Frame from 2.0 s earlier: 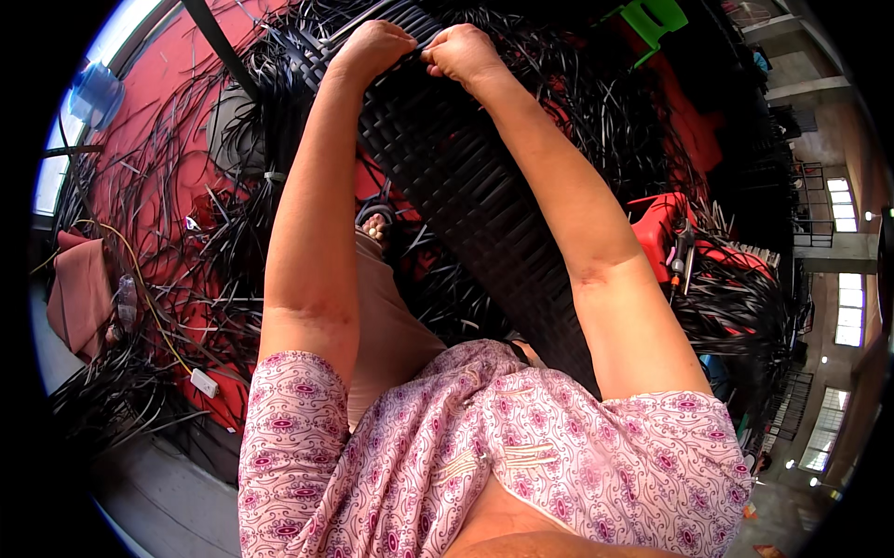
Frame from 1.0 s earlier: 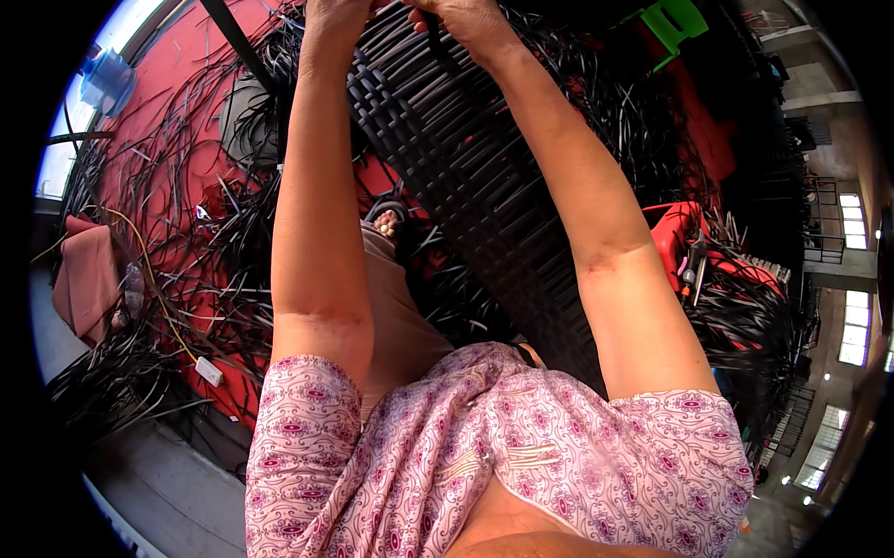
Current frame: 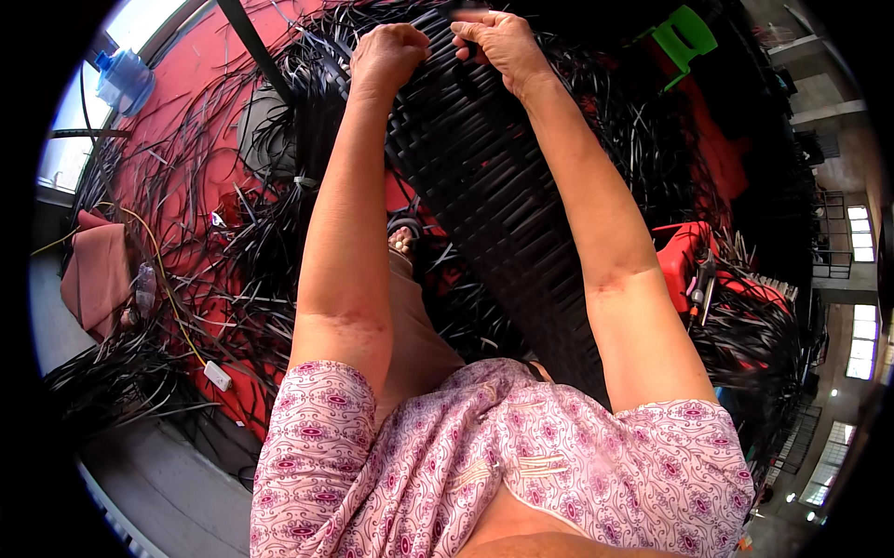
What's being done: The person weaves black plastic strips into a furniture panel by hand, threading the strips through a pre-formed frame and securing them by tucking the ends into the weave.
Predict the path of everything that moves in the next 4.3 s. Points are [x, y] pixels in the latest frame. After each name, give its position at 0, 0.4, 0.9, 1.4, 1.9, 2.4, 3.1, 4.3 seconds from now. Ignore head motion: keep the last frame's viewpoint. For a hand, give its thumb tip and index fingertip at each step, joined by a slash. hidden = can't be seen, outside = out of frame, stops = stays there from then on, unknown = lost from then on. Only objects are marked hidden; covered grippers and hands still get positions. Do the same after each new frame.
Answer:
black plastic strip: [439, 20] [440, 42] [437, 47] [434, 50] [431, 50] [425, 54] [421, 45] [417, 24]
left hand: [426, 50]/[422, 38] [428, 55]/[424, 42] [427, 58]/[419, 41] [423, 49]/[418, 43] [425, 49]/[419, 47] [417, 56]/[420, 50] [413, 35]/[407, 33] [404, 30]/[399, 25]
right hand: [454, 25]/[452, 22] [452, 34]/[450, 33] [448, 44]/[447, 44] [443, 55]/[446, 58] [441, 52]/[452, 42] [439, 50]/[448, 41] [434, 49]/[443, 42] [423, 19]/[423, 24]

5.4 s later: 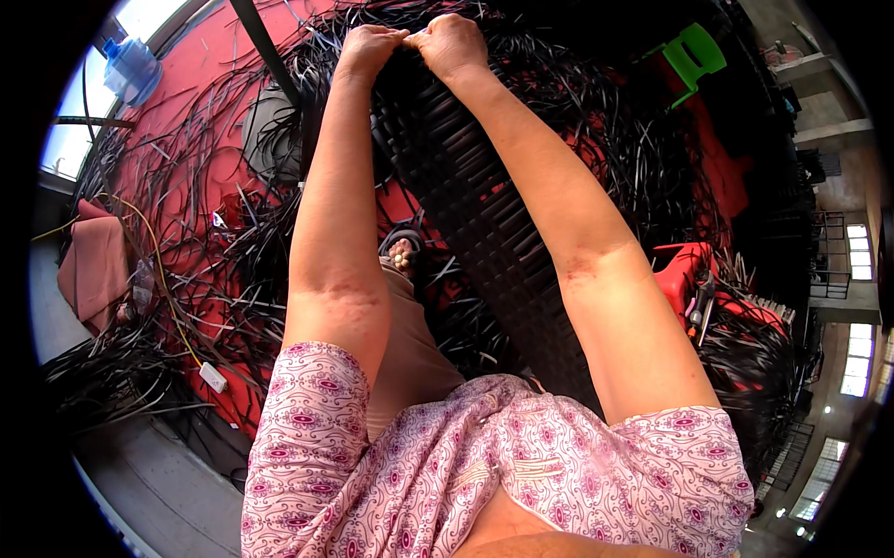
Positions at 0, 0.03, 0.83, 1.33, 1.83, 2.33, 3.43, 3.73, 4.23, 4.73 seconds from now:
black woven furniture panel: [478, 213] [478, 213] [479, 213] [512, 239] [541, 240] [591, 318] [567, 273] [566, 277] [582, 292] [554, 243]
left hand: [404, 33]/[400, 37] [404, 33]/[400, 38] [386, 18]/[381, 19] [407, 33]/[399, 28] [382, 35]/[365, 22] [377, 43]/[363, 36] [565, 334]/[581, 301] [588, 312]/[592, 270] [414, 35]/[399, 39] [419, 14]/[410, 15]
right hand: [404, 40]/[427, 38] [404, 39]/[428, 39] [424, 31]/[426, 18] [523, 203]/[526, 179] [491, 267]/[499, 242] [545, 373]/[564, 350] [597, 401]/[621, 384] [630, 387]/[651, 376] [641, 375]/[667, 366] [644, 377]/[669, 367]

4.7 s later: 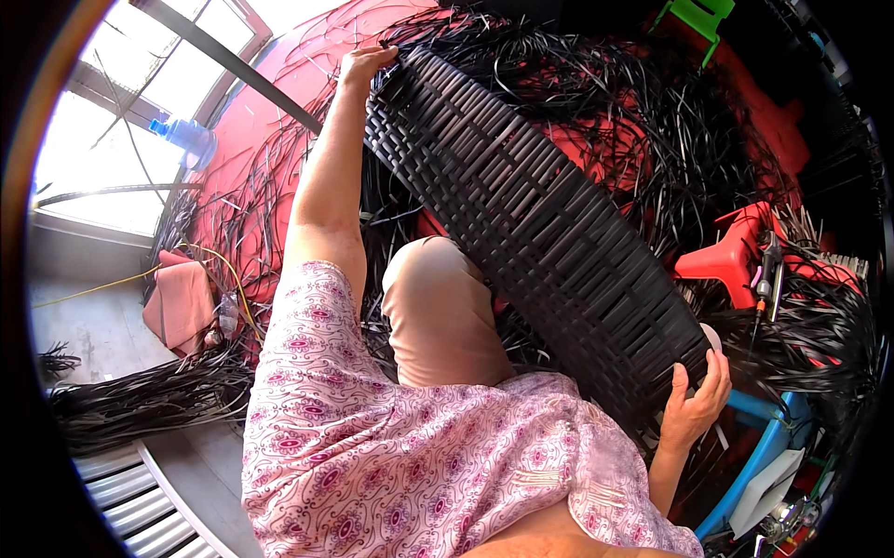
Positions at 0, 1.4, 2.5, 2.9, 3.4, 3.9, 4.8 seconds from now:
black woven furniture panel: [531, 220] [555, 258] [554, 259] [554, 256] [592, 301] [546, 289] hidden
left hand: [395, 49]/[392, 52] [479, 150]/[478, 135] [445, 173]/[435, 145] [419, 153]/[414, 132] [629, 428]/[657, 392] [589, 448]/[607, 391] unknown
right hand: [682, 364]/[713, 351] [683, 357]/[714, 339] [622, 414]/[655, 397] [641, 431]/[662, 421] [677, 443]/[675, 437] [668, 454]/[672, 449] [653, 469]/[654, 472]

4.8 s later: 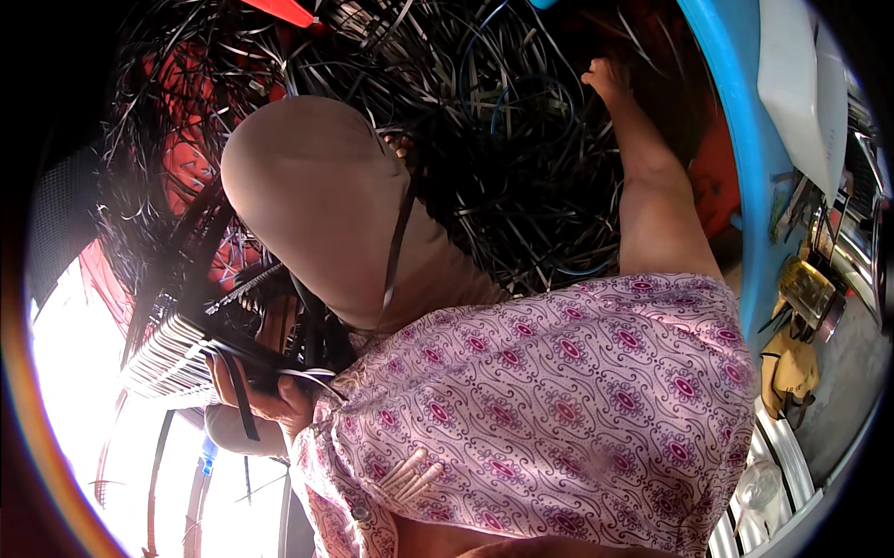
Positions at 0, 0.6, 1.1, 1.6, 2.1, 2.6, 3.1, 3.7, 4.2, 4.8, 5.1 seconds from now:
black woven furniture panel: hidden hidden hidden hidden [193, 324] [202, 300] stops
black plastic strip: hidden [570, 60] [573, 63] [572, 56] [548, 88] [248, 384] [283, 337] [252, 330] [237, 329] [236, 320] [211, 323]
right hand: [588, 77]/[594, 75] [578, 73]/[585, 74] [582, 69]/[588, 70] [578, 64]/[587, 65] [584, 73]/[588, 79] [282, 361]/[256, 370] [327, 261]/[311, 257] [267, 338]/[260, 313] [266, 328]/[264, 312] [262, 312]/[264, 307] [245, 330]/[226, 332]

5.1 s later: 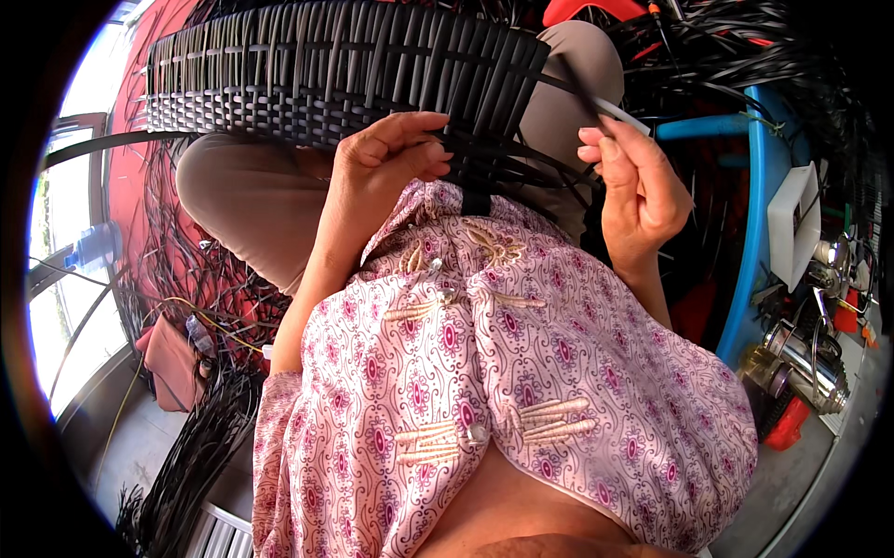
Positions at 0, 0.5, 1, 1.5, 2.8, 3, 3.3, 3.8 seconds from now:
black plastic strip: [584, 98] [491, 145] [499, 171] [501, 157] [539, 116] [539, 118] [533, 120] [542, 115]
left hand: [433, 150]/[443, 121] [450, 163]/[467, 140] [472, 175]/[492, 136] [479, 163]/[486, 132] [531, 120]/[504, 111] [530, 124]/[506, 105] stops
right hand: [598, 142]/[600, 121] [542, 149]/[531, 132] [507, 185]/[501, 135] [513, 170]/[510, 165] [552, 124]/[543, 133] [550, 128]/[543, 133] [544, 131]/[539, 133] [557, 128]/[555, 129]

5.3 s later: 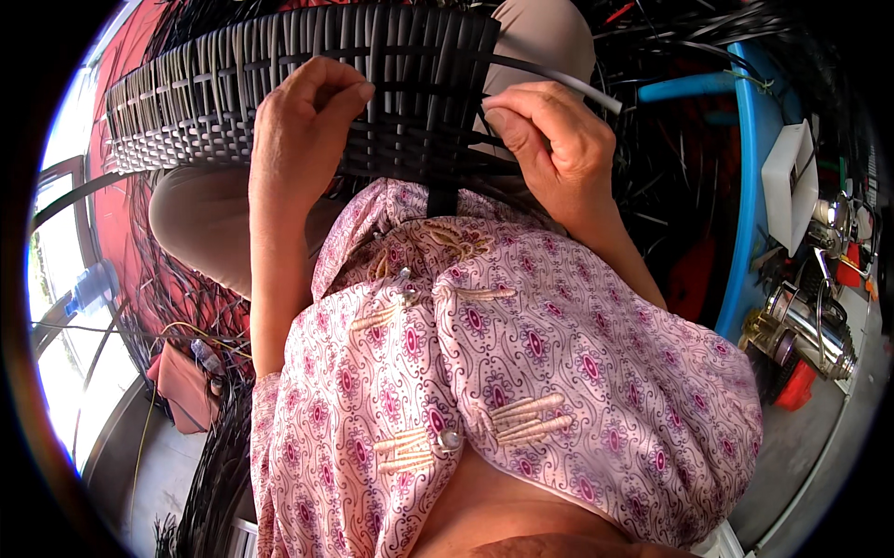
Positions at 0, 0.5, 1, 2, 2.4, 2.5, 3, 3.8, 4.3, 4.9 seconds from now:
black plastic strip: [426, 91] [392, 56] [427, 78] [423, 94] [424, 97] [422, 99] [394, 93] [375, 77] [378, 83] [329, 93]
left hand: [367, 91]/[360, 92] [362, 60]/[363, 52] [410, 91]/[391, 87] [404, 89]/[397, 87] [405, 91]/[398, 78] [406, 90]/[396, 78] [367, 81]/[366, 84] [361, 84]/[347, 80] [357, 86]/[351, 75] [295, 92]/[294, 93]
right hand: [485, 115]/[496, 99] [431, 74]/[415, 59] [459, 86]/[441, 83] [441, 113]/[432, 91] [441, 112]/[428, 94] [439, 112]/[426, 96] [424, 112]/[429, 86] [389, 83]/[395, 77] [399, 87]/[402, 88] [362, 92]/[369, 75]

